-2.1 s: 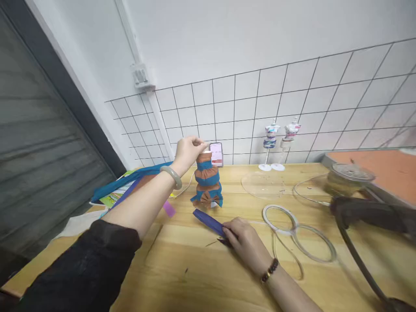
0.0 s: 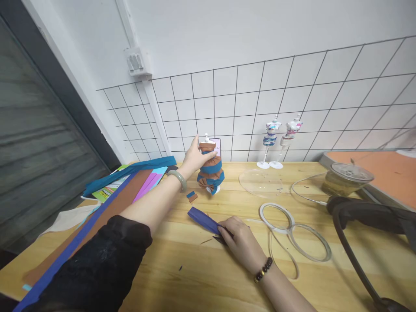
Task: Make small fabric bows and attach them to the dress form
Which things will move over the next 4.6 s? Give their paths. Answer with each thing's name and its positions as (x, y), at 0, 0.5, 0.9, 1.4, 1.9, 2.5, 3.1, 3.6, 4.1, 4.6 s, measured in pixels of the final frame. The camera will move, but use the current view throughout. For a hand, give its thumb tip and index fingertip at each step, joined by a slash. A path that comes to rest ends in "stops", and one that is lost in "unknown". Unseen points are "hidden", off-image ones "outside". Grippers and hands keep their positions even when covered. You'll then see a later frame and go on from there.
short dark blue fabric strip: (209, 224) (209, 224) (209, 224) (209, 224) (209, 226) (208, 228) (208, 227) (209, 226) (216, 228) (216, 228)
right hand: (220, 227)/(216, 230) (220, 228)/(216, 230) (220, 228)/(215, 230) (221, 228)/(216, 230) (220, 228)/(215, 231) (220, 228)/(215, 232) (220, 228)/(215, 232) (220, 226)/(216, 222) (228, 190)/(230, 180) (211, 162)/(211, 153)

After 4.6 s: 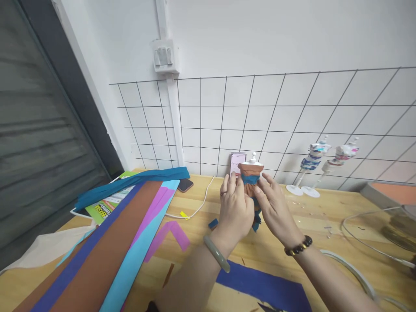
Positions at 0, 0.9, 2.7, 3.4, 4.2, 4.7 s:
left hand: (245, 195)/(245, 176) (239, 194)/(247, 178) (234, 194)/(243, 177) (241, 185)/(247, 179) stops
right hand: (257, 190)/(253, 176) (247, 185)/(246, 182) (252, 186)/(245, 181) (251, 186)/(244, 182) (251, 188)/(244, 188) (247, 188)/(243, 186)

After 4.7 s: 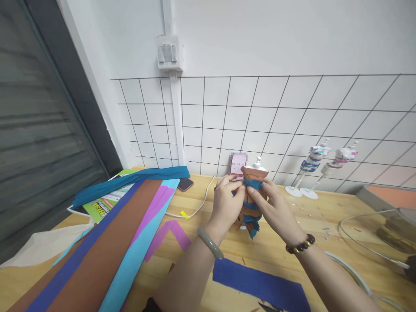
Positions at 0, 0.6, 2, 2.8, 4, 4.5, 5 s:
short dark blue fabric strip: (259, 284) (259, 284) (259, 284) (246, 285) (248, 286) (246, 291) (245, 276)
left hand: (242, 186)/(249, 182) (244, 186)/(250, 184) (226, 175)/(227, 171) (241, 283)/(234, 242) (234, 287)/(237, 286) (234, 283)/(236, 279) (220, 262)/(221, 250)
right hand: (250, 189)/(246, 186) (251, 188)/(247, 186) (286, 239)/(279, 232) (281, 292)/(274, 300) (272, 301)/(265, 269) (267, 306)/(255, 294) (273, 288)/(261, 273)

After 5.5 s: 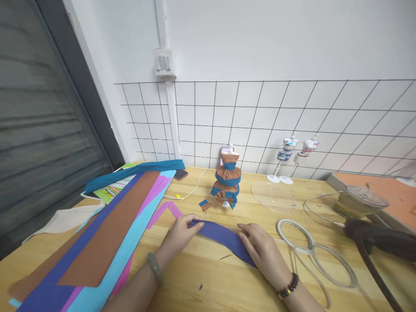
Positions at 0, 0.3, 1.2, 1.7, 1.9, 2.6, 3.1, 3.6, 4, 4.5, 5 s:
short dark blue fabric strip: (224, 236) (220, 241) (219, 228) stops
left hand: (204, 224)/(206, 224) (212, 233)/(215, 233) (197, 214)/(199, 211) (197, 214)/(196, 207) (197, 214)/(197, 207) (198, 215)/(200, 214) stops
right hand: (242, 236)/(236, 229) (229, 245)/(224, 231) (244, 233)/(240, 225) (245, 233)/(239, 224) (245, 232)/(240, 224) (246, 232)/(241, 223) (246, 232)/(241, 224) (247, 230)/(243, 222) stops

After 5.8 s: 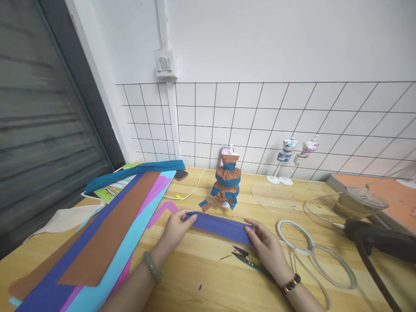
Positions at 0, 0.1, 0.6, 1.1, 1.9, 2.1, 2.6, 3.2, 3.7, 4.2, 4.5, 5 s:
short dark blue fabric strip: (220, 227) (220, 227) (219, 228) (217, 230) (217, 231) (217, 231) (219, 229) (221, 247) (214, 250) (218, 250) (219, 249) (221, 243)
left hand: (198, 216)/(199, 215) (198, 216)/(199, 215) (198, 216)/(199, 216) (196, 217)/(196, 211) (196, 218)/(196, 211) (196, 219)/(196, 212) (196, 219)/(196, 213) (196, 224)/(198, 215) stops
right hand: (247, 227)/(244, 223) (247, 227)/(243, 226) (245, 230)/(242, 231) (244, 231)/(241, 232) (243, 232)/(240, 234) (244, 231)/(240, 232) (247, 227)/(245, 224) (232, 146)/(237, 148) (229, 147)/(234, 152) (243, 148)/(241, 146) (244, 149)/(241, 147) (240, 149)/(237, 148)

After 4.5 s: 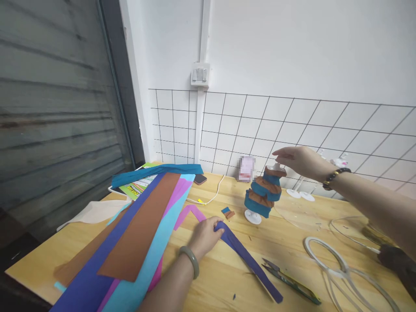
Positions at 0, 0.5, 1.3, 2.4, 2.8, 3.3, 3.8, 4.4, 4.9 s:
short dark blue fabric strip: (248, 258) (249, 253) stops
right hand: (279, 160)/(274, 158) (275, 160)/(270, 159) (272, 160)/(268, 160) (271, 160)/(267, 160) (269, 166)/(265, 164) (266, 181)/(266, 157) (266, 180)/(267, 156) stops

